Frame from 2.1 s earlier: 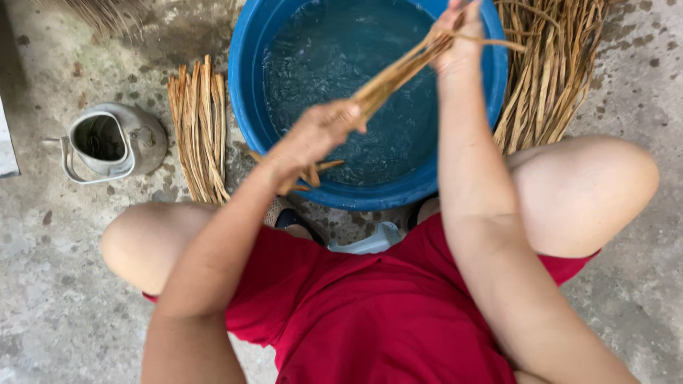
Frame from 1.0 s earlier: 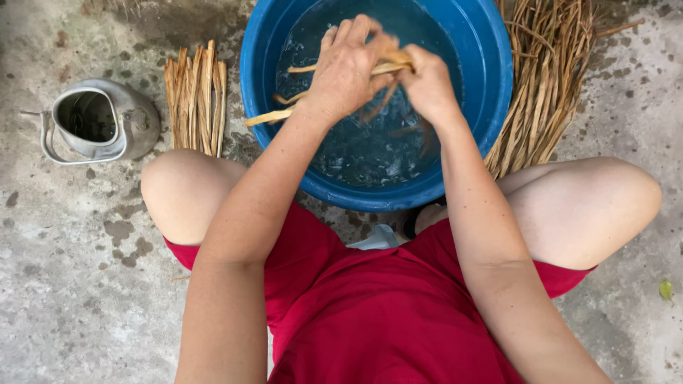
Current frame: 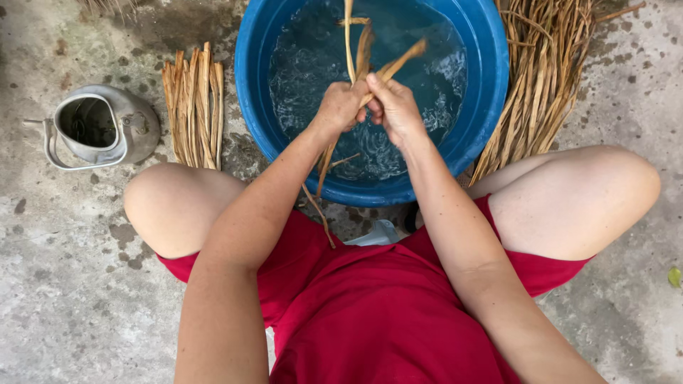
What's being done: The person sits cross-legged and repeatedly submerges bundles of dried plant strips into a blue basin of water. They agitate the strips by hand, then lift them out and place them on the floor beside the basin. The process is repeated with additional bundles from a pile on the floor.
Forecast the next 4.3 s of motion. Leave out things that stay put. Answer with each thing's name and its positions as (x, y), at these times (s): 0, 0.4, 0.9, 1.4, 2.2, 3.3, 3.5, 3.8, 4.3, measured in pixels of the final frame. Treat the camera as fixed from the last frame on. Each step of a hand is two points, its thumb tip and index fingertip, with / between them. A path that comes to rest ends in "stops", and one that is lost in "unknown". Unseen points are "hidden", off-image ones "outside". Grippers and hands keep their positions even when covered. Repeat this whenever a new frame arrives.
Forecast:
bundle of dried plant strips: (354, 98) (357, 113) (290, 82) (344, 110) (297, 98) (313, 130) (311, 131) (302, 131) (310, 144)
left hand: (367, 79)/(370, 105) (367, 114)/(365, 125) (317, 78)/(318, 79) (358, 110)/(352, 118) (316, 92)/(321, 86) (324, 132)/(324, 142) (317, 128)/(319, 134) (310, 128)/(312, 136) (315, 133)/(315, 136)
right hand: (376, 73)/(367, 88) (415, 74)/(404, 89) (453, 61)/(445, 70) (363, 80)/(359, 95) (404, 54)/(386, 61) (432, 76)/(423, 83) (439, 81)/(428, 87) (422, 90)/(410, 97) (433, 112)/(428, 118)

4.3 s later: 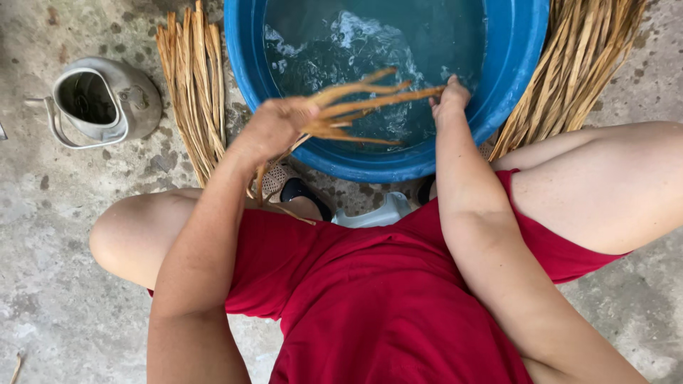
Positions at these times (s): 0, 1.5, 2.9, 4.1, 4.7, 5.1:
bundle of dried plant strips: (318, 111) (328, 107) (363, 122) (360, 131) (301, 86) (397, 38)
left hand: (319, 102)/(320, 104) (323, 97)/(317, 97) (359, 135)/(349, 142) (346, 139)/(350, 122) (312, 89)/(298, 80) (334, 30)/(320, 14)
right hand: (457, 68)/(451, 75) (346, 55)/(344, 78) (378, 53)/(372, 65) (412, 71)/(411, 71) (335, 113)/(329, 59) (377, 21)/(379, 21)

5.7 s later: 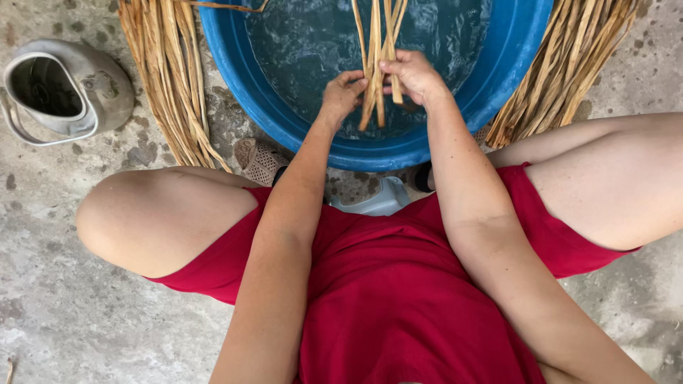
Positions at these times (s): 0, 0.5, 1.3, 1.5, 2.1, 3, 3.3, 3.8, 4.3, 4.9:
bundle of dried plant strips: (380, 27) (386, 37) (378, 41) (373, 32) (372, 29) (383, 42) (382, 30) (393, 19) (353, 89) (390, 77)
left hand: (374, 70)/(367, 64) (390, 85)/(385, 88) (378, 111)/(372, 108) (374, 89)/(375, 85) (383, 74)/(378, 66) (380, 118)/(378, 116) (387, 114)/(389, 105) (392, 120)/(382, 122) (244, 169)/(259, 155) (352, 144)/(345, 151)
right hand: (373, 58)/(369, 56) (402, 44)/(403, 46) (378, 103)/(385, 96) (384, 74)/(392, 74) (370, 96)/(369, 99) (366, 105)/(371, 105) (357, 86)/(353, 99) (375, 56)/(372, 59) (480, 2)/(454, 13) (396, 31)/(392, 40)

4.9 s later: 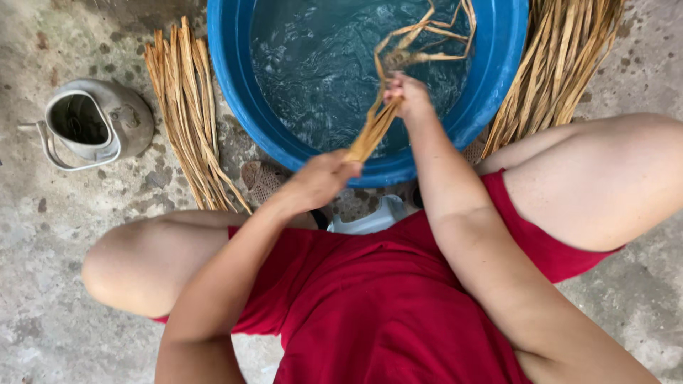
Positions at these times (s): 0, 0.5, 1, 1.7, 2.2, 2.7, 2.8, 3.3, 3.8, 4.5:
bundle of dried plant strips: (386, 101) (322, 29) (351, 18) (303, 35) outside (560, 106) (539, 99) (549, 92) hidden hidden
left hand: (351, 163)/(345, 170) (292, 106)/(290, 108) (357, 115)/(356, 120) (313, 2)/(324, 12) outside outside outside (284, 29)/(289, 28) (140, 75)/(141, 71) (230, 153)/(199, 154)
right hand: (393, 61)/(389, 69) (412, 53)/(422, 64) (336, 139)/(326, 125) (380, 99)/(389, 99) (674, 66)/(659, 74) (561, 123)/(553, 123) (539, 124)/(534, 121) (517, 137)/(534, 133) (540, 74)/(554, 46) (522, 44)/(509, 13)

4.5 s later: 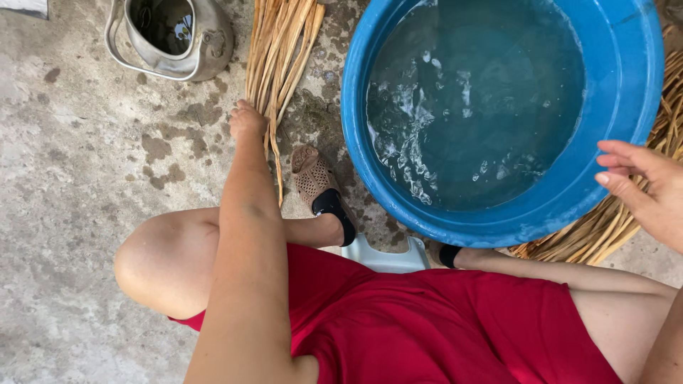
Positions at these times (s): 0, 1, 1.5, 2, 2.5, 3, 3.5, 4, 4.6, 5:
bundle of dried plant strips: (261, 69) (167, 0) outside (461, 70) (442, 75) (461, 63) (482, 151) (438, 88) (444, 73) (466, 104)
left hand: (272, 120)/(239, 104) (190, 25)/(190, 20) (385, 33)/(372, 20) unknown
right hand: (602, 175)/(603, 143) (590, 159)/(598, 123) (581, 169)/(592, 133) (504, 129)/(511, 122) (410, 135)/(405, 137) (430, 134)/(425, 129) (485, 130)/(481, 130) (408, 106)/(401, 102) (538, 121)/(491, 123) (461, 101)/(452, 98)

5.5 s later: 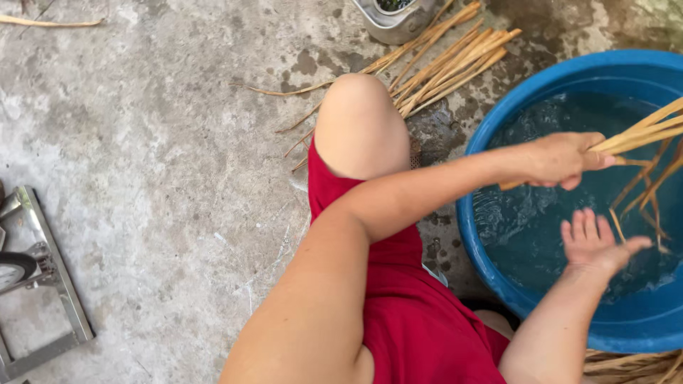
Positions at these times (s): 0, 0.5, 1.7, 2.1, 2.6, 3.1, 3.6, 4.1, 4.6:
bundle of dried plant strips: (656, 126) (587, 141) (534, 204) (591, 142) (540, 192) (548, 181) (619, 137) (537, 233) (568, 181)
left hand: (608, 161)/(602, 165) (485, 195)/(488, 194) (532, 180)/(520, 193) (519, 177)/(489, 183) (512, 130)/(498, 148) (490, 194)/(468, 203) (508, 119)/(508, 133) (488, 222)/(464, 227) (494, 207)/(481, 206)
right hand: (667, 238)/(603, 211) (536, 226)/(538, 228) (598, 262)/(586, 245) (550, 153)/(537, 144) (607, 271)/(586, 252) (553, 164)/(543, 161) (630, 224)/(595, 183) (577, 226)/(576, 218) (558, 175)/(550, 165)

